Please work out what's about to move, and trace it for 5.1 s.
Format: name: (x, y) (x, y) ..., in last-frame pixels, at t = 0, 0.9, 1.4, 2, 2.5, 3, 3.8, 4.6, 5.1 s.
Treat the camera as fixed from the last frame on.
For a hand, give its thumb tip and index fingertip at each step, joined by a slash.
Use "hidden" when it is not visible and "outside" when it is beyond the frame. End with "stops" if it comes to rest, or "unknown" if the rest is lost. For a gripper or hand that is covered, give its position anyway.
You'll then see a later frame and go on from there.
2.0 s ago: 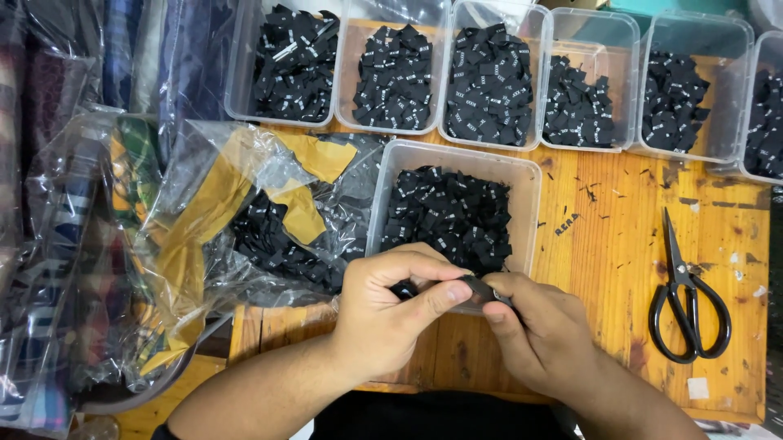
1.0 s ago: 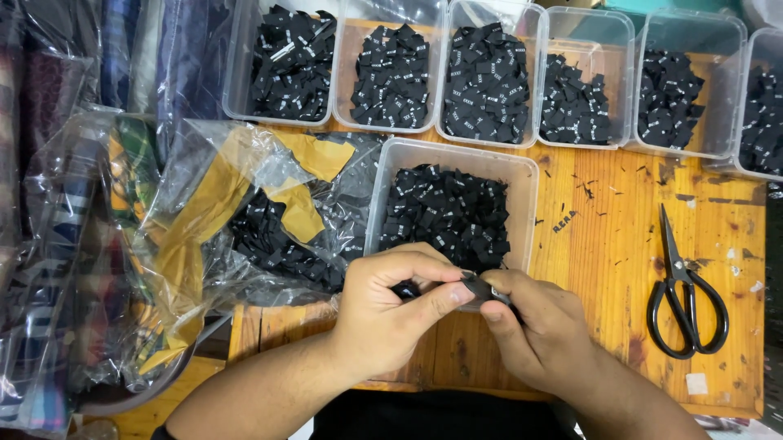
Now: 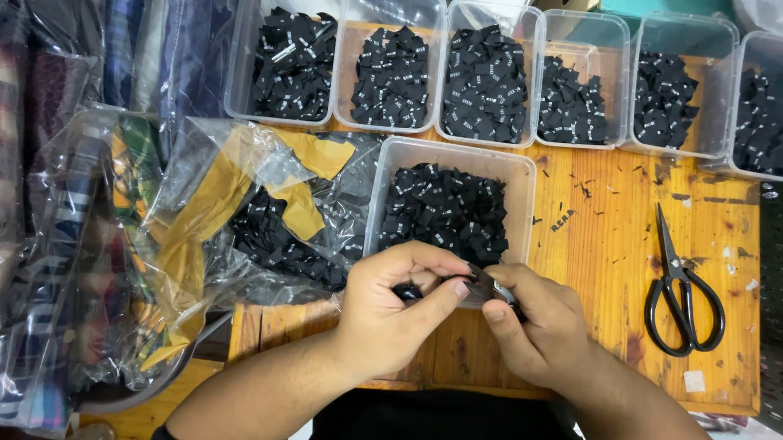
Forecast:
bunch of black fabric labels: (407, 292) (406, 300) (405, 302) (407, 304) stops
small black fabric label: (470, 277) (462, 287) (460, 290) (465, 294) hidden hidden hidden hidden hidden
left hand: (464, 282)/(464, 270) (457, 291)/(462, 286) (455, 292)/(459, 288) (460, 294)/(462, 290) (463, 298)/(466, 292) stops
right hand: (491, 307)/(477, 283) (485, 311)/(475, 289) (482, 311)/(474, 288) (469, 316)/(473, 288) stops

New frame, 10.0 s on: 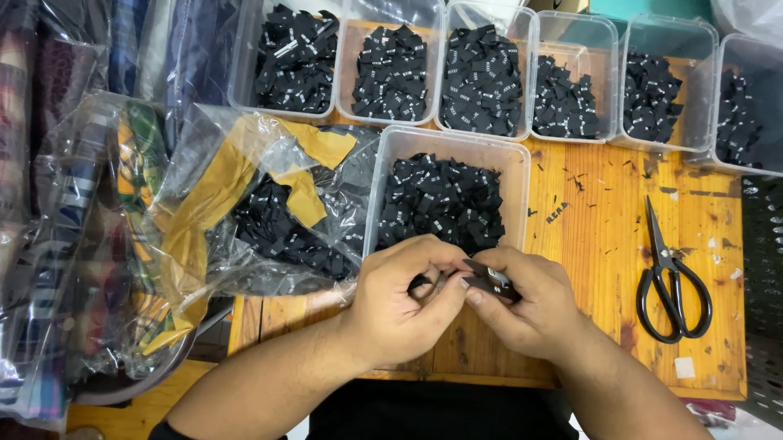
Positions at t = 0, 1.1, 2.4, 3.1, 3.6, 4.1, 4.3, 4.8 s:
small black thread snips: (494, 280) (494, 280) (500, 255) (490, 272) (490, 276) (491, 276) (521, 258) (546, 234)
bunch of black fabric labels: (418, 284) (420, 283) (399, 263) (403, 275) (404, 277) (403, 277) (399, 275) (394, 274)
small black fabric label: hidden hidden (460, 243) (462, 259) (462, 263) (464, 260) (467, 256) (459, 251)
left hand: (463, 273)/(467, 271) (464, 273)/(468, 269) (449, 246)/(455, 233) (455, 262)/(456, 259) (457, 265)/(454, 266) (459, 263)/(457, 263) (458, 260)/(465, 250) (442, 250)/(460, 238)
right hand: (467, 291)/(467, 269) (470, 291)/(473, 273) (506, 269)/(476, 250) (487, 285)/(475, 273) (486, 287)/(475, 275) (488, 284)/(476, 274) (531, 268)/(499, 264) (556, 253)/(523, 251)

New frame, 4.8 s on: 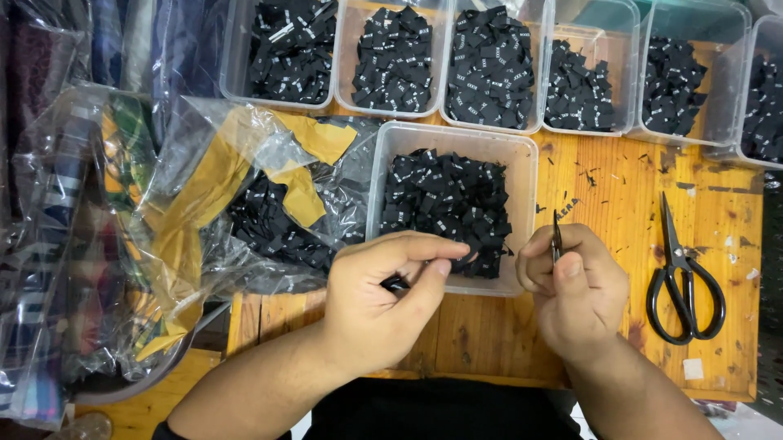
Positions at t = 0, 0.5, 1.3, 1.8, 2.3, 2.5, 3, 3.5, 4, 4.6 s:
small black thread snips: (557, 240) (571, 228) (575, 278) (544, 295) (571, 263) (573, 257) (569, 257) (548, 257) (531, 262) (534, 265)
bunch of black fabric labels: (394, 284) (253, 190) (476, 271) (469, 270) (454, 264) (457, 265) (459, 270) (457, 267) (449, 267) (448, 267)
small black fabric label: (464, 260) (326, 142) hidden hidden hidden hidden hidden hidden hidden hidden
small black fabric label: hidden hidden (559, 259) (537, 259) (523, 255) (524, 257) (527, 261) (526, 250) (519, 245) (519, 249)
left hand: (445, 258)/(465, 247) (307, 139)/(312, 130) (551, 262)/(543, 248) (539, 276)/(540, 256) (522, 258)/(520, 259) (524, 260)/(521, 261) (524, 264)/(521, 264) (518, 253)/(517, 250) (512, 250)/(512, 241) (514, 254)/(514, 248)
right hand: (567, 261)/(531, 256) (581, 253)/(543, 244) (541, 277)/(543, 280) (522, 288)/(521, 272) (540, 265)/(535, 257) (545, 263)/(532, 262) (537, 264)/(531, 268) (569, 272)/(520, 265) (539, 279)/(509, 253) (540, 282)/(510, 260)

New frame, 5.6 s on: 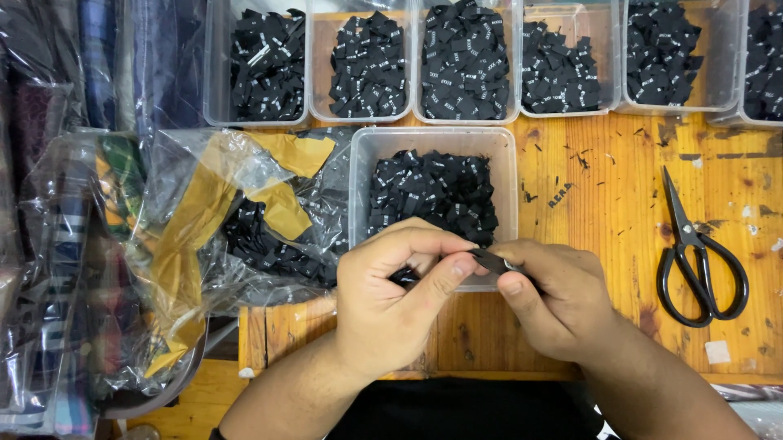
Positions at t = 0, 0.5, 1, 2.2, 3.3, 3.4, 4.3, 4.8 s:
small black thread snips: (503, 264) (500, 264) (502, 264) (514, 255) (525, 254) (531, 257) (553, 264) (553, 249)
bunch of black fabric labels: (404, 276) (403, 277) (404, 278) (380, 270) (397, 241) (432, 260) (441, 252) (430, 251)
small black fabric label: (475, 252) (474, 252) (474, 253) (448, 230) hidden hidden hidden hidden
left hand: (470, 256)/(470, 249) (470, 258)/(472, 251) (471, 259)/(469, 252) (442, 237)/(448, 224) (416, 193)/(464, 179) (445, 214)/(492, 203) (495, 238)/(497, 253) (495, 242)/(493, 234)
right hand: (504, 282)/(477, 260) (503, 277)/(478, 260) (503, 281)/(479, 261) (518, 271)/(491, 250) (511, 271)/(499, 242) (492, 271)/(502, 249) (507, 247)/(506, 240) (516, 254)/(514, 244)

